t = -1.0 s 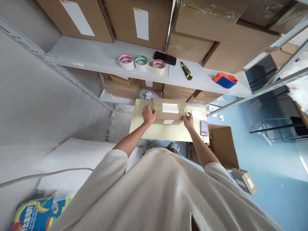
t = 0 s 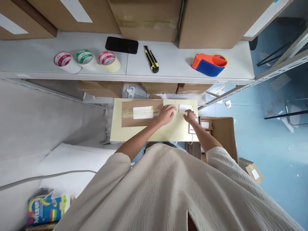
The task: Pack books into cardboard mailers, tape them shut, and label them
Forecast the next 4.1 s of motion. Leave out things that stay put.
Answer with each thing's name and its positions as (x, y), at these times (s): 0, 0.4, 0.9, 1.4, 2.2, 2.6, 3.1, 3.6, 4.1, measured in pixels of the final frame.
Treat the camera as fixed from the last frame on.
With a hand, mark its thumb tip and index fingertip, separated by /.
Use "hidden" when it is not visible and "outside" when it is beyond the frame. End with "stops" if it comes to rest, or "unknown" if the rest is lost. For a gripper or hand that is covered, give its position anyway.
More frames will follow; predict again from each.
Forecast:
white adhesive label: (185, 108) (185, 108) (186, 108) (200, 109) (199, 110) (200, 110) (201, 110) (162, 107) (122, 121)
left hand: (172, 113)/(177, 111) (176, 118)/(182, 117) (180, 118)/(184, 117) (187, 117)/(190, 111) (185, 118)/(189, 106) (187, 119)/(190, 106) (191, 106)/(193, 104) (164, 103)/(160, 106) (127, 118)/(126, 120)
right hand: (182, 114)/(183, 112) (181, 113)/(182, 109) (188, 107)/(187, 106) (204, 109)/(204, 109) (204, 112)/(203, 112) unknown

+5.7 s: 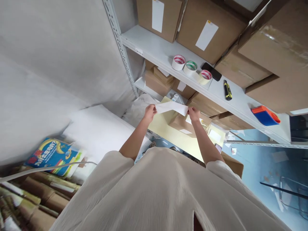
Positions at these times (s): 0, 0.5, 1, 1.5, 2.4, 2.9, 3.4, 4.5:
small taped cardboard mailer: (190, 123) (190, 123) (190, 123) (190, 123) (190, 123) (190, 123) (191, 121) (254, 163)
white adhesive label: (180, 108) (179, 106) (182, 106) (195, 113) (193, 119) (191, 120) (192, 120) (253, 163)
white label backing paper: (163, 107) (129, 108) hidden hidden hidden hidden hidden hidden
left hand: (157, 103)/(154, 106) (138, 105)/(135, 101) (167, 106)/(167, 106) (186, 111)/(185, 109) (185, 119)/(188, 117) (188, 125)/(192, 118) (184, 119)/(183, 109) (238, 157)/(247, 142)
right hand: (187, 106)/(189, 109) (182, 103)/(182, 107) (190, 107)/(189, 109) (201, 119)/(200, 119) (198, 126)/(195, 124) (190, 125)/(193, 119) (202, 125)/(208, 124) (269, 186)/(259, 183)

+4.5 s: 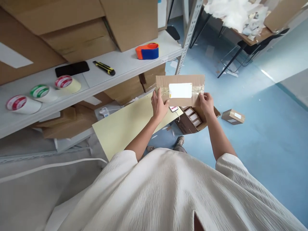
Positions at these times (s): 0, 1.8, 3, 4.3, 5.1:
small taped cardboard mailer: (180, 90) (183, 106) (195, 101) hidden hidden
white adhesive label: (180, 90) (184, 106) (195, 100) hidden hidden
left hand: (170, 100)/(161, 86) (183, 106)/(182, 102) (186, 101)/(186, 98) (127, 198)/(121, 194) outside

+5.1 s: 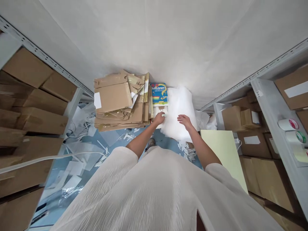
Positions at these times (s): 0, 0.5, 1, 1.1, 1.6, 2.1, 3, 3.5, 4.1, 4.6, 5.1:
blue picture book: (159, 94) (159, 94) (158, 94) (159, 94) (159, 94) (161, 93) (196, 117) (214, 145) (224, 168) (225, 165) (223, 164)
left hand: (163, 118)/(165, 114) (161, 115)/(162, 111) (162, 107)/(162, 102) (162, 107)/(160, 101) (162, 110)/(162, 103) (163, 105)/(164, 101) (182, 119)/(186, 118) (199, 142)/(204, 140) (212, 160)/(216, 159) (217, 157)/(221, 159) (216, 160)/(219, 160)
right hand: (178, 116)/(178, 117) (168, 109)/(169, 109) (166, 103)/(165, 103) (166, 103)/(166, 102) (165, 101)/(166, 100) (167, 98)/(167, 98) (198, 124)/(197, 126) (212, 154)/(211, 156) (217, 176)/(216, 177) (220, 175)/(220, 176) (221, 173)/(221, 173)

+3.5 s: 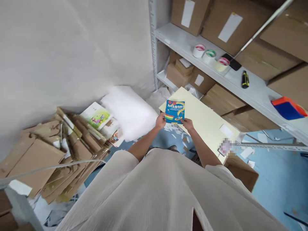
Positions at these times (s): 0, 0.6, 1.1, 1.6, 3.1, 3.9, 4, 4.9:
blue picture book: (175, 112) (197, 118) (197, 115) (197, 115) (198, 112) (198, 113) (200, 114) (193, 108)
left hand: (164, 120)/(166, 114) (185, 122)/(188, 118) (188, 115)/(191, 114) (189, 118)/(192, 115) (192, 112)/(193, 107) unknown
right hand: (179, 119)/(180, 121) (197, 128)/(198, 130) (200, 125)/(200, 125) (200, 123)/(201, 122) (198, 121)/(198, 121) (200, 119)/(200, 119) (202, 120)/(202, 120) (194, 119)/(194, 117)

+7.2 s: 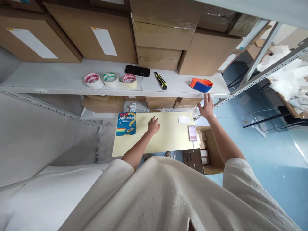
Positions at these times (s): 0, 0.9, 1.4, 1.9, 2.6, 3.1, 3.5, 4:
orange and blue tape dispenser: (201, 85) (200, 88) (183, 125) (185, 132) stops
left hand: (159, 124)/(159, 119) (166, 128)/(167, 125) (163, 133)/(165, 130) (157, 135)/(160, 133) (150, 133)/(153, 129) (145, 143)/(147, 137) (133, 167)/(132, 160) (112, 195)/(110, 187)
right hand: (198, 102)/(204, 92) (203, 95)/(202, 91) (183, 130)/(182, 129) (182, 137)/(182, 135) (175, 131)/(174, 129) (166, 131)/(164, 130) (149, 146)/(147, 146) (128, 167)/(125, 166)

